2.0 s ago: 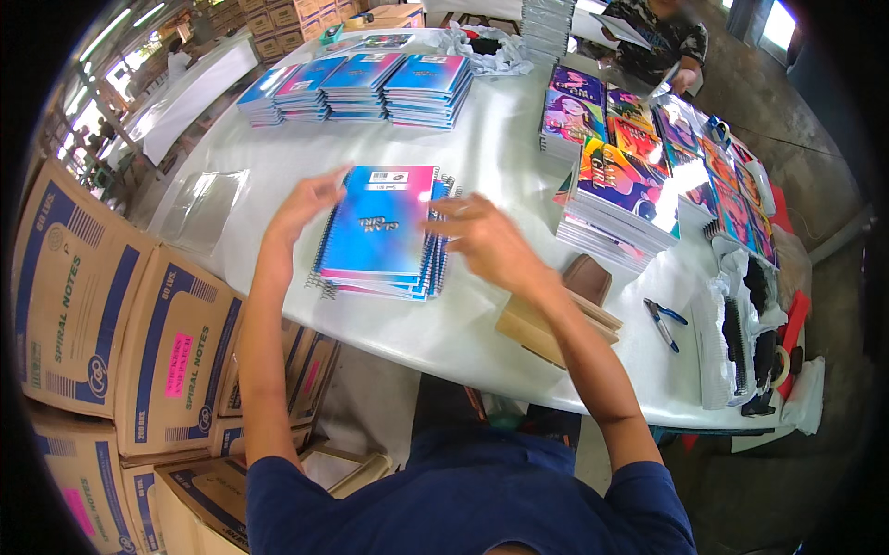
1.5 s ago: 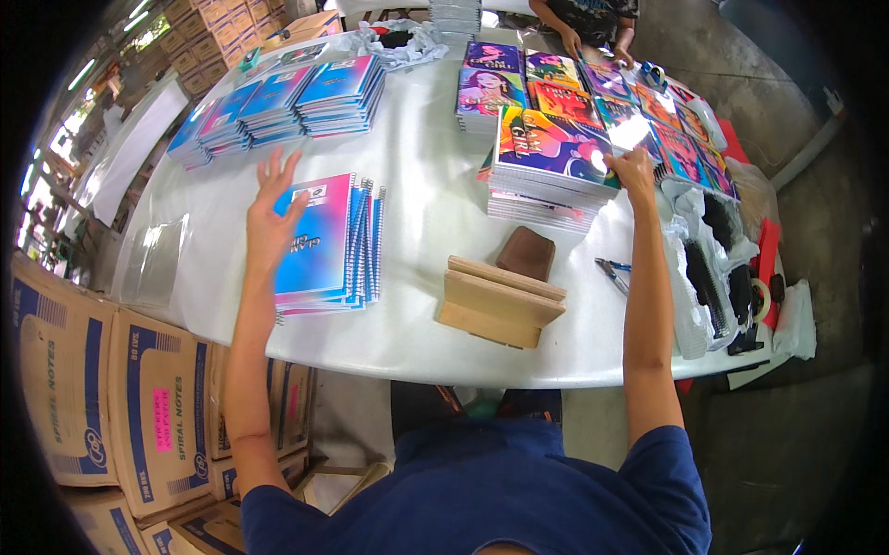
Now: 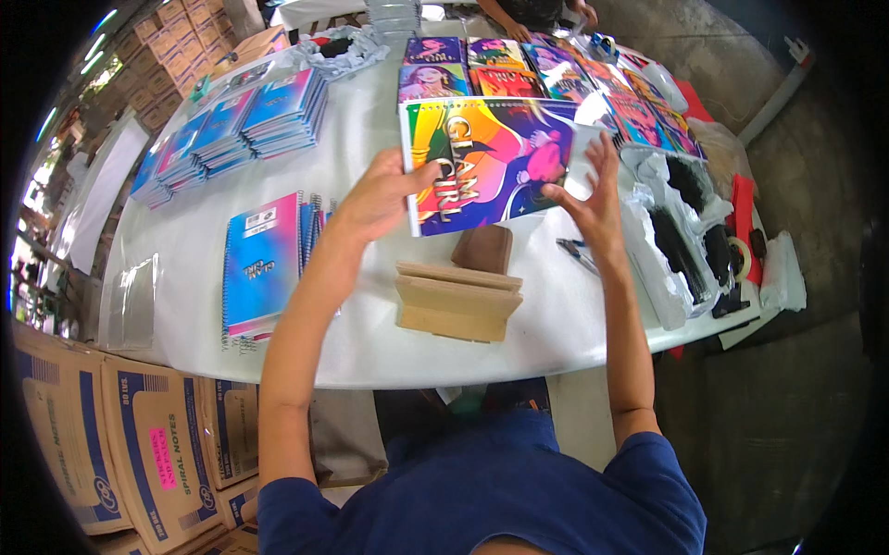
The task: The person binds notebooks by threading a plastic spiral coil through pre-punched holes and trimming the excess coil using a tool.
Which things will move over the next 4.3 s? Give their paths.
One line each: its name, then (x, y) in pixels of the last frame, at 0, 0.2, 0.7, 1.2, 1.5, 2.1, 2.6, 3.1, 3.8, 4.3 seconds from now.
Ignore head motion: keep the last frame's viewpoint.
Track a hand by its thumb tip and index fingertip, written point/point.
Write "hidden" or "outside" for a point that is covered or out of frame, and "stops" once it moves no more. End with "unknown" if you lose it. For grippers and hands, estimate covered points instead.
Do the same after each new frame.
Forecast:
Glam Girl notebook with multicolored front and blue-pink back: (489, 164) (509, 220) (495, 268) (465, 279) (451, 275) (451, 275) (451, 275) (449, 277) stops
black spiral coil: hidden hidden hidden hidden hidden (653, 237) (650, 234) (582, 277) stops
left hand: (436, 163)/(451, 152) (417, 218)/(434, 207) (416, 264)/(441, 239) (436, 299)/(385, 232) (386, 295)/(332, 242) (343, 278)/(305, 239) (497, 268)/(496, 201) (526, 282)/(534, 241) (524, 294)/(535, 251) (519, 296)/(536, 256)
right hand: (532, 188)/(565, 140) (551, 258)/(560, 255) (538, 295)/(541, 282) (485, 313)/(524, 265) (639, 217)/(640, 206) (640, 218)/(642, 214) (620, 209)/(616, 197) (555, 273)/(547, 266) (562, 276)/(545, 268) (555, 282)/(545, 277)

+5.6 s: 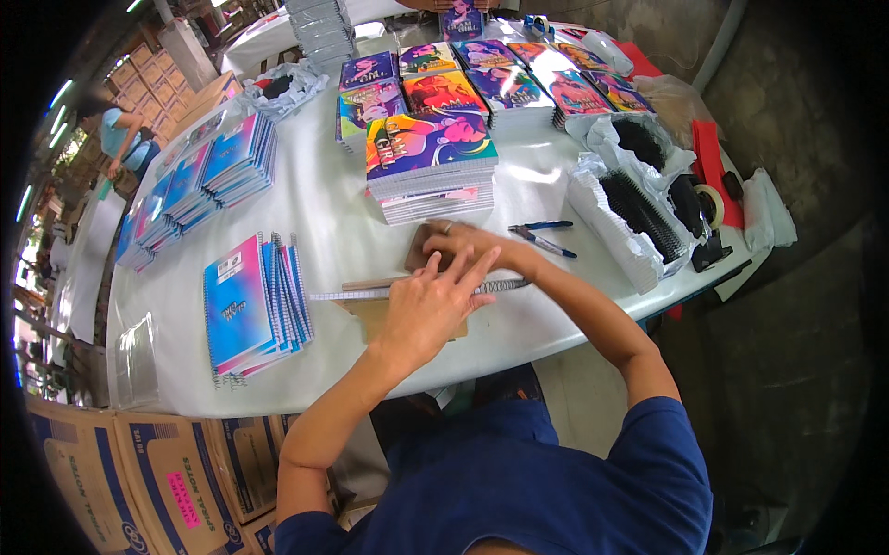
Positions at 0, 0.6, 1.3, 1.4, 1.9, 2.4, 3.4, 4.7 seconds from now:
Glam Girl notebook with multicolored front and blue-pink back: (389, 291) (394, 289) (393, 289) (392, 288) (395, 285) (387, 285) (404, 284) (376, 274)
black spiral coil: (503, 286) (508, 273) (480, 275) (469, 269) (449, 267) (431, 267) (401, 277) (424, 271)
brown rubber pad: (428, 246) (466, 261) (450, 258) (432, 255) (415, 250) (405, 243) (379, 261) (433, 244)
blue-handled cutting pliers: (539, 234) (539, 234) (539, 234) (539, 234) (539, 234) (539, 234) (539, 234) (459, 327)
left hand: (487, 304)/(490, 245) (461, 289)/(438, 205) (437, 290)/(413, 210) (433, 291)/(408, 212) (414, 292)/(381, 211) (391, 294)/(356, 217) (364, 287)/(304, 241) (411, 304)/(410, 259)
right hand: (447, 269)/(434, 252) (489, 260)/(475, 259) (482, 251)/(452, 260) (467, 248)/(446, 256) (457, 229)/(428, 248) (416, 253)/(405, 257) (394, 249)/(393, 257) (462, 325)/(456, 295)

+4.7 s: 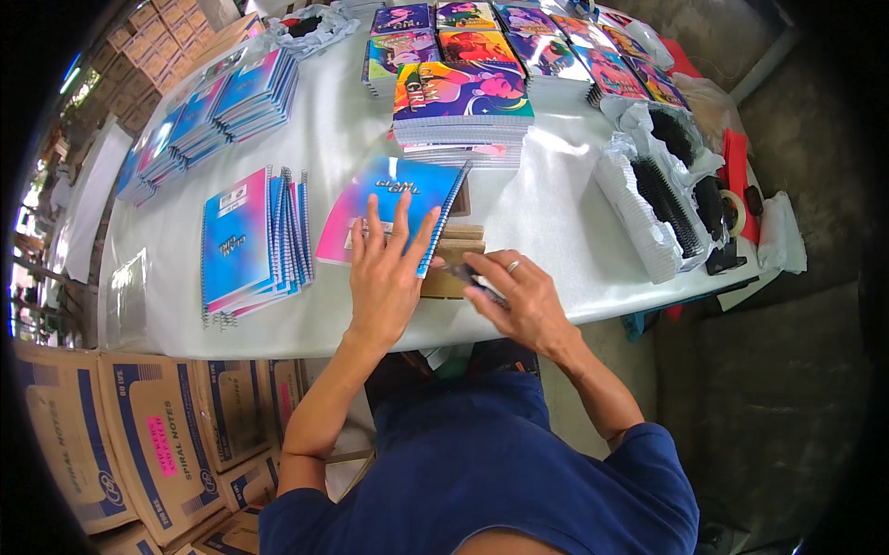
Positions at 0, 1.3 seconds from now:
Glam Girl notebook with multicolored front and blue-pink back: (394, 215) (230, 229)
black spiral coil: (444, 219) (269, 212)
blue-handled cutting pliers: (476, 283) (555, 209)
left hand: (424, 254)/(432, 205) (301, 249)/(284, 196)
right hand: (476, 282)/(475, 249) (440, 118)/(422, 97)

